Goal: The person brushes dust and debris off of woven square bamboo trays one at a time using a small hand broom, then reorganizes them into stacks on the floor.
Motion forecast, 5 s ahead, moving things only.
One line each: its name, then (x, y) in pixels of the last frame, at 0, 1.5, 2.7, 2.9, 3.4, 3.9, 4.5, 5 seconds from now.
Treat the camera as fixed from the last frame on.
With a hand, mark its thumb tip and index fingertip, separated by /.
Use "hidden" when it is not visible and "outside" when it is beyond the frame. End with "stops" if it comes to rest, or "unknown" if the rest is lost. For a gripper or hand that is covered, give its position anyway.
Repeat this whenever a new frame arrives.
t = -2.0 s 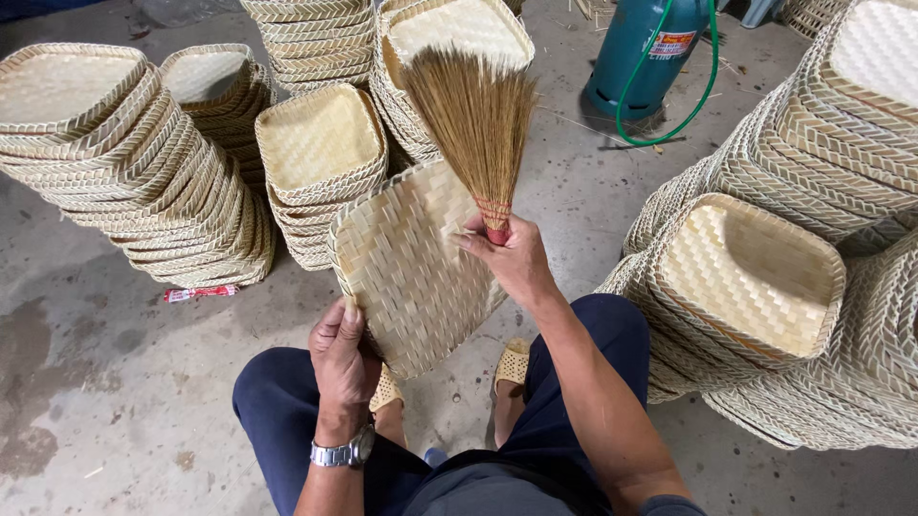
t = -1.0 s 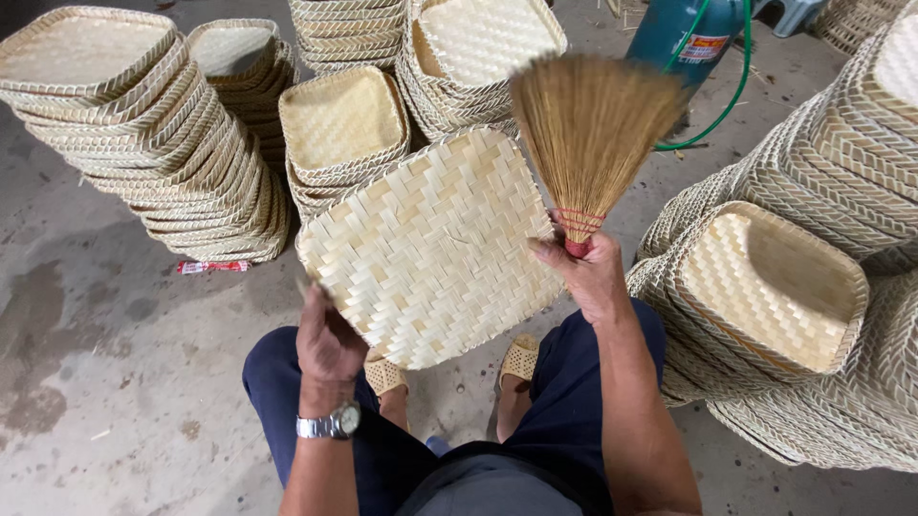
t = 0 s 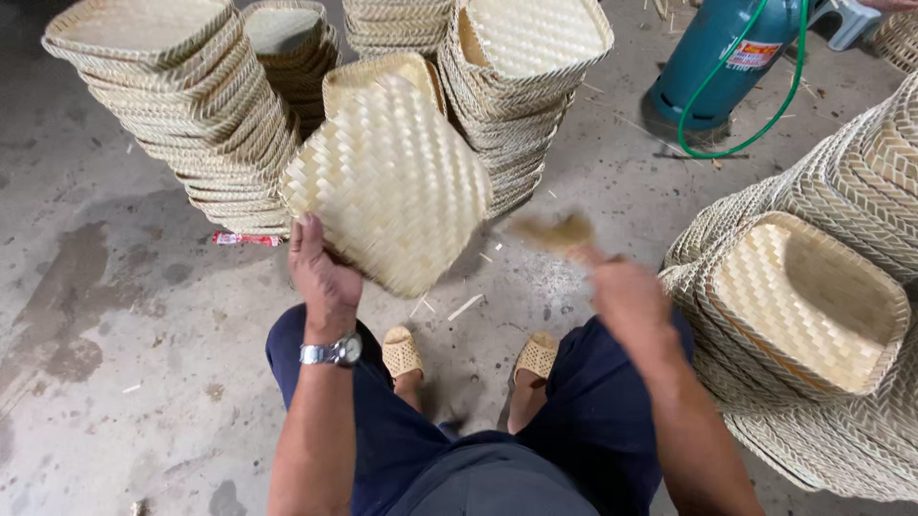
small straw hand broom: (559, 236) (611, 139) (573, 150) (602, 139) (602, 140) (599, 141) (619, 137) (616, 135)
square woven bamboo tray: (387, 186) (515, 245) (504, 268) (520, 251) (501, 252) (499, 260) (512, 239) (499, 237)
left hand: (308, 208)/(314, 208) (490, 270)/(486, 249) (470, 266)/(473, 263) (446, 252)/(439, 239) (471, 274)/(502, 234) (479, 275)/(514, 239) (494, 266)/(485, 230) (495, 247)/(503, 205)
right hand: (606, 276)/(597, 266) (579, 245)/(586, 220) (560, 252)/(567, 237) (576, 239)/(586, 231) (581, 239)/(581, 218) (576, 241)/(576, 224) (587, 237)/(587, 214) (578, 239)/(578, 220)

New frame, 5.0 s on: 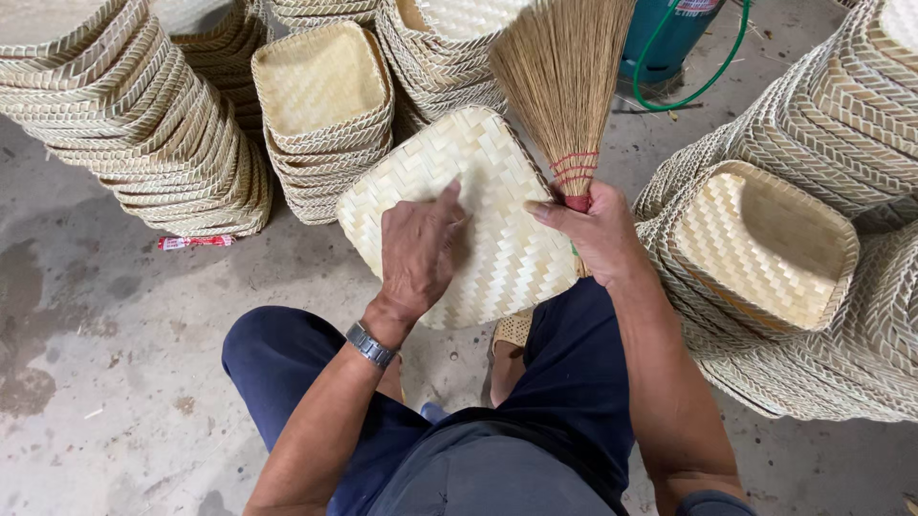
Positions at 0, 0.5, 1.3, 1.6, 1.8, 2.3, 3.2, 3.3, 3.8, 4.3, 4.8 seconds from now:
small straw hand broom: (567, 100) (572, 99) (712, 74) (566, 122) (550, 109) (589, 149) (749, 233) stops
square woven bamboo tray: (459, 218) (457, 216) (464, 194) (447, 182) (440, 186) (419, 212) (477, 206) (482, 206) (469, 215) (460, 213) (443, 208)
left hand: (456, 229)/(457, 184) (456, 228)/(442, 184) (403, 208)/(409, 194) (404, 221)/(402, 201) (392, 230)/(388, 208) (345, 250)/(344, 234) (408, 245)/(408, 223) (413, 248)/(415, 227) (407, 269)/(407, 246) (404, 273)/(400, 248) (400, 280)/(395, 258)
right hand: (540, 213)/(540, 193) (534, 210)/(539, 194) (603, 150)/(611, 150) (493, 213)/(494, 209) (509, 194)/(512, 189) (595, 211)/(595, 192) (555, 259)/(565, 235) (516, 256)/(536, 229) (489, 230)/(505, 226) (477, 240)/(493, 243) (464, 246)/(472, 237)

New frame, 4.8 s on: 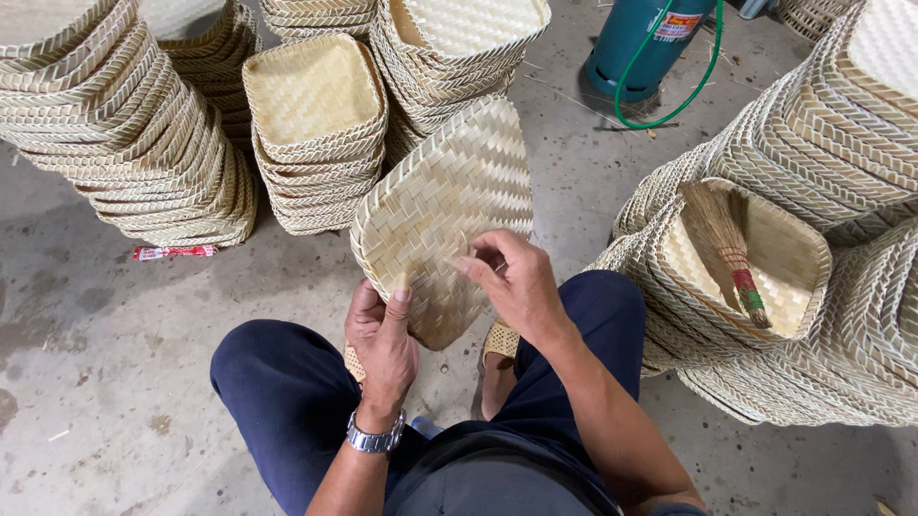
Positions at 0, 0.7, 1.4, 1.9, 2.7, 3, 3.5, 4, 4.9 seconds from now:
square woven bamboo tray: (445, 218) (435, 243) (426, 228) (390, 236) (419, 239) (429, 243) (426, 240) (401, 228) (450, 259)
left hand: (402, 290)/(395, 267) (419, 304)/(416, 279) (441, 321)/(433, 289) (358, 291)/(345, 265) (322, 284)/(328, 260) (337, 280)/(345, 254) (333, 275)/(338, 251) (305, 264)/(313, 246) (434, 321)/(456, 298)
right hand: (466, 256)/(474, 247) (464, 252)/(469, 248) (448, 261)/(460, 263) (512, 279)/(504, 244) (498, 242)/(532, 190) (427, 293)/(447, 223) (401, 331)/(401, 262) (475, 296)/(476, 274) (586, 196)/(542, 201)

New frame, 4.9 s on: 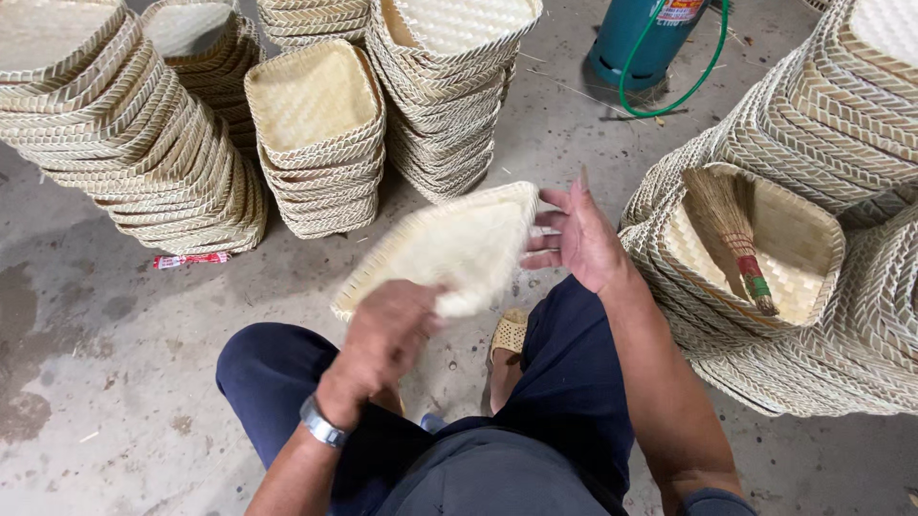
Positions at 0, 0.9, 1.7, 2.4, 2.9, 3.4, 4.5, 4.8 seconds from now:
small straw hand broom: (730, 226) (709, 199) (416, 228) (679, 156) (891, 216) (756, 253) (651, 246) (597, 255)
square woven bamboo tray: (442, 255) (443, 227) (451, 184) (492, 153) (694, 201) (701, 234) (743, 254) (743, 254)
left hand: (429, 317)/(449, 293) (361, 246)/(371, 240) (387, 217)/(392, 205) (401, 184)/(410, 176) (621, 179)/(633, 168) (648, 192)/(657, 181) (533, 173)/(531, 165) (321, 152)/(286, 158)
right hand: (578, 186)/(536, 194) (690, 213)/(691, 213) (489, 243)/(463, 229) (632, 243)/(647, 229) (792, 277)/(799, 290) (735, 319)/(745, 313) (607, 324)/(615, 319) (579, 336)/(588, 306)

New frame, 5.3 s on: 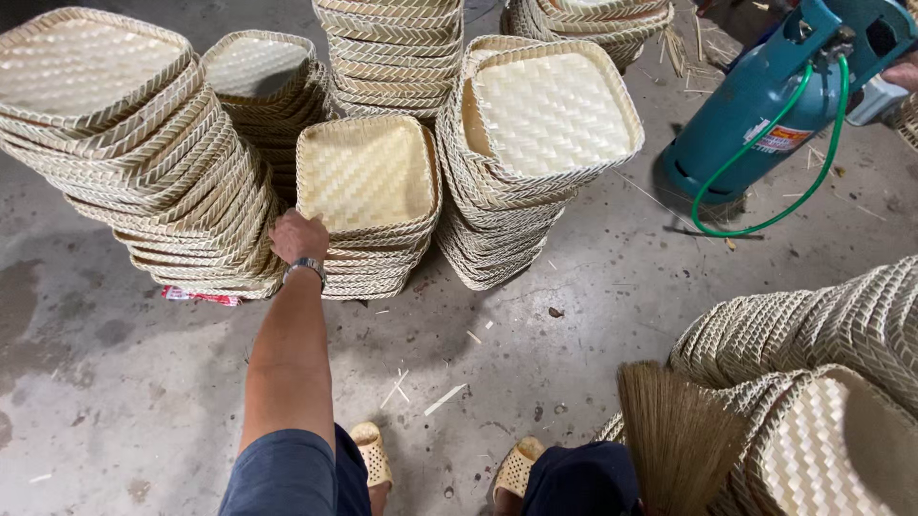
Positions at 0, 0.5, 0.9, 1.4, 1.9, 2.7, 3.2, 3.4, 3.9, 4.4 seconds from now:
small straw hand broom: (612, 416) (531, 371) (448, 325) (653, 298) (626, 357) (508, 386) (615, 367) (626, 383) (457, 433) (520, 373)
square woven bamboo tray: (367, 176) (341, 170) (413, 343) (412, 401) (482, 500) (427, 431) (443, 467) (452, 482) (493, 404) (464, 413)
left hand: (321, 217)/(297, 220) (244, 183)/(257, 195) (284, 309)/(298, 288) (282, 421)/(294, 383) (311, 433)/(350, 395) (285, 413)/(310, 429) (302, 447)/(306, 419) (311, 410)/(336, 397) (480, 436)/(481, 420) (404, 420)/(418, 404)

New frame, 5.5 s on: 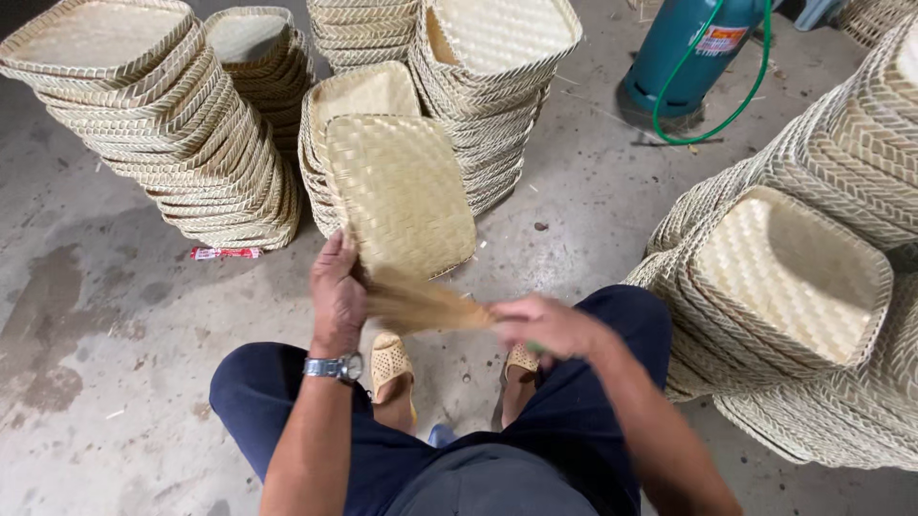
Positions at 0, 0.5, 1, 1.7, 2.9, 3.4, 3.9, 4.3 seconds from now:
small straw hand broom: (430, 307) (420, 276) (576, 162) (570, 141) (632, 182) (818, 199) (782, 285) (710, 330)
square woven bamboo tray: (402, 198) (406, 189) (445, 209) (467, 269) (474, 208) (633, 191) (761, 216) (771, 246)
left hand: (349, 242)/(350, 221) (379, 239)/(381, 218) (466, 297)/(472, 267) (384, 256)/(402, 253) (390, 237)/(391, 216) (524, 199)/(521, 172) (670, 200)/(678, 178) (696, 210)/(699, 198)
right hand: (505, 318)/(485, 301) (478, 314)/(465, 305) (511, 232)/(530, 227) (554, 228)/(567, 228) (586, 267)/(604, 255) (715, 266)/(745, 242) (760, 359)/(765, 353) (700, 400)/(724, 382)

